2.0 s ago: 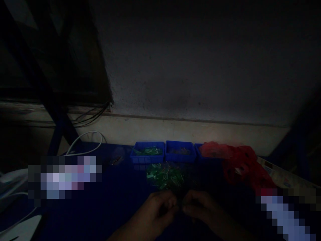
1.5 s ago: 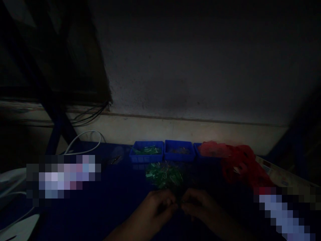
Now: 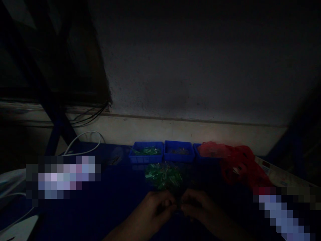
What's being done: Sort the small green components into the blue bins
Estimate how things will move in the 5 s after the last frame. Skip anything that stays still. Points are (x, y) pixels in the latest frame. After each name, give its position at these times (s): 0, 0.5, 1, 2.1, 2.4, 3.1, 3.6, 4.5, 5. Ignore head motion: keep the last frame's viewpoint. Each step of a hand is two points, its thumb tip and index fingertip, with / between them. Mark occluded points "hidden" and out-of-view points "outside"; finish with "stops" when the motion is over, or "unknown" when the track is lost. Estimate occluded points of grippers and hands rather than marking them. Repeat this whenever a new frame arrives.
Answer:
small clear plastic bag: (179, 205) (178, 202) (178, 200) (178, 198) (190, 207) hidden hidden hidden hidden
small clear plastic bag: hidden hidden hidden hidden hidden (188, 184) (185, 186) (179, 202) (173, 199)
left hand: (173, 205)/(175, 214) (174, 206)/(174, 215) (174, 203)/(174, 212) (170, 194)/(174, 194) (169, 187)/(171, 184) (171, 205)/(178, 205) (174, 204)/(179, 204) (175, 208)/(176, 214) (169, 219)/(170, 218)
right hand: (182, 206)/(181, 209) (183, 203)/(181, 205) (182, 202)/(181, 202) (190, 198)/(178, 196) (190, 191)/(191, 202) (192, 188)/(187, 184) (190, 184)/(187, 186) (181, 204)/(181, 209) (177, 219)/(174, 218)

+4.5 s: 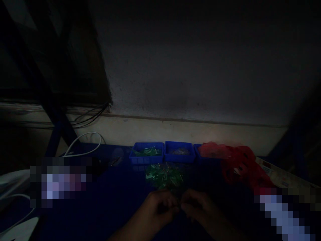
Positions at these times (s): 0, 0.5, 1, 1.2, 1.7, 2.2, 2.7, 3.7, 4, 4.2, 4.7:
small clear plastic bag: (180, 203) (174, 199) (177, 200) (176, 198) (177, 202) (178, 201) (177, 208) (178, 205) (178, 204) (178, 205) (178, 202)
left hand: (176, 209)/(177, 215) (170, 220)/(171, 218) (177, 216)/(179, 222) (179, 213)/(179, 220) (182, 218)/(184, 223) (178, 220)/(183, 225) (174, 227)/(180, 229) (177, 218)/(180, 218) (175, 220)/(178, 217) (176, 220)/(179, 215) (181, 210)/(179, 210)
right hand: (182, 205)/(182, 210) (179, 220)/(175, 219) (178, 219)/(173, 212) (179, 216)/(175, 212) (180, 215)/(180, 217) (180, 214)/(175, 213) (180, 219)/(179, 217) (181, 214)/(182, 213) (182, 214)/(183, 211) (182, 215)/(182, 212) (183, 207)/(182, 206)

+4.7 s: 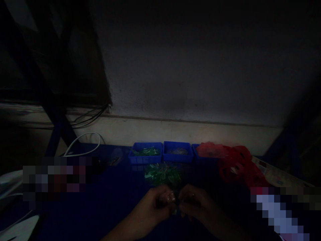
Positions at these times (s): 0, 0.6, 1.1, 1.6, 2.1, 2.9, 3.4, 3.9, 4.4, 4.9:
small clear plastic bag: (176, 200) (175, 197) (174, 196) (175, 198) (190, 202) hidden hidden hidden hidden hidden
small clear plastic bag: hidden hidden hidden hidden hidden hidden hidden (176, 181) (173, 189) (174, 191)
left hand: (178, 208)/(176, 207) (173, 198)/(173, 199) (169, 195)/(171, 197) (169, 198)/(172, 199) (172, 195)/(172, 191) (166, 210)/(177, 208) (167, 211)/(178, 210) (167, 212)/(174, 217) (166, 209)/(172, 217) (167, 210)/(169, 219)
right hand: (180, 204)/(180, 204) (182, 195)/(178, 199) (188, 199)/(178, 194) (184, 199)/(177, 196) (189, 185)/(193, 197) (198, 167)/(192, 167) (188, 154)/(187, 149) (181, 180)/(177, 173) (179, 201)/(170, 183) (179, 195)/(177, 193)

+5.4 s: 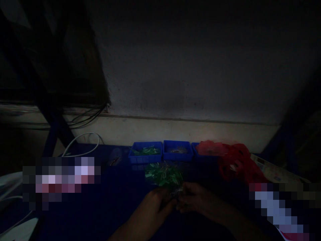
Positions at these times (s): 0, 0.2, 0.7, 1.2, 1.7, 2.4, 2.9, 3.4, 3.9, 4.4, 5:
small clear plastic bag: (176, 194) (179, 199) (178, 202) (174, 197) (176, 196) (175, 194) (175, 197) (176, 195) stops
left hand: (173, 200)/(174, 208) (173, 204)/(178, 212) (174, 201)/(176, 209) (176, 201)/(175, 205) (176, 201)/(176, 207) (175, 204)/(176, 208) (175, 196)/(174, 203) (176, 197)/(176, 204) (175, 195)/(179, 196) (176, 196)/(172, 182) (178, 202)/(174, 197)
right hand: (178, 200)/(180, 197) (178, 206)/(180, 202) (177, 205)/(176, 213) (178, 194)/(176, 209) (177, 198)/(177, 211) (177, 194)/(178, 200) (177, 201)/(177, 207) (178, 196)/(179, 201) (181, 198)/(179, 196) (181, 197)/(183, 195) (176, 206)/(178, 199)

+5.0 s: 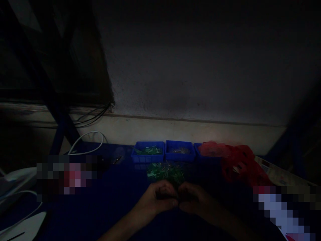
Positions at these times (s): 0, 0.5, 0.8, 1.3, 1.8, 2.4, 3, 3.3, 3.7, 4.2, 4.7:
small clear plastic bag: (177, 194) (177, 189) (177, 187) (159, 165) (159, 169) hidden hidden hidden hidden hidden hidden
clear bag of green components: (172, 173) (172, 173) (172, 173) (172, 173) (172, 173) (172, 173) (170, 176) (174, 182) (176, 188) stops
left hand: (180, 202)/(176, 197) (175, 190)/(173, 193) (173, 186)/(174, 193) (156, 165)/(157, 161) (156, 177)/(161, 173) (155, 176)/(159, 169) (150, 165)/(152, 167) (165, 179)/(165, 184) (177, 196)/(176, 199) (179, 200)/(183, 203) (177, 205)/(187, 208)
right hand: (178, 206)/(180, 200) (180, 192)/(179, 192) (183, 186)/(179, 185) (181, 197)/(173, 189) (178, 202)/(173, 200) (179, 204)/(173, 201) (179, 203)/(173, 200) (178, 198)/(173, 189) (177, 194)/(175, 201) (180, 196)/(177, 197) (178, 199)/(176, 201)

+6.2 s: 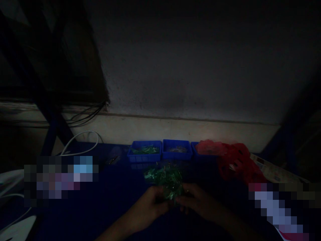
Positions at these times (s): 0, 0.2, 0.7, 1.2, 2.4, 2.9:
left hand: (177, 204)/(187, 208) (176, 202)/(184, 205) (171, 187)/(172, 192) (170, 186)/(172, 182) (170, 194)/(169, 179) (169, 188)/(170, 181)
right hand: (175, 198)/(172, 199) (175, 198)/(173, 199) (178, 186)/(177, 187) (181, 188)/(176, 186) (177, 190)/(174, 187) (177, 186)/(174, 188)

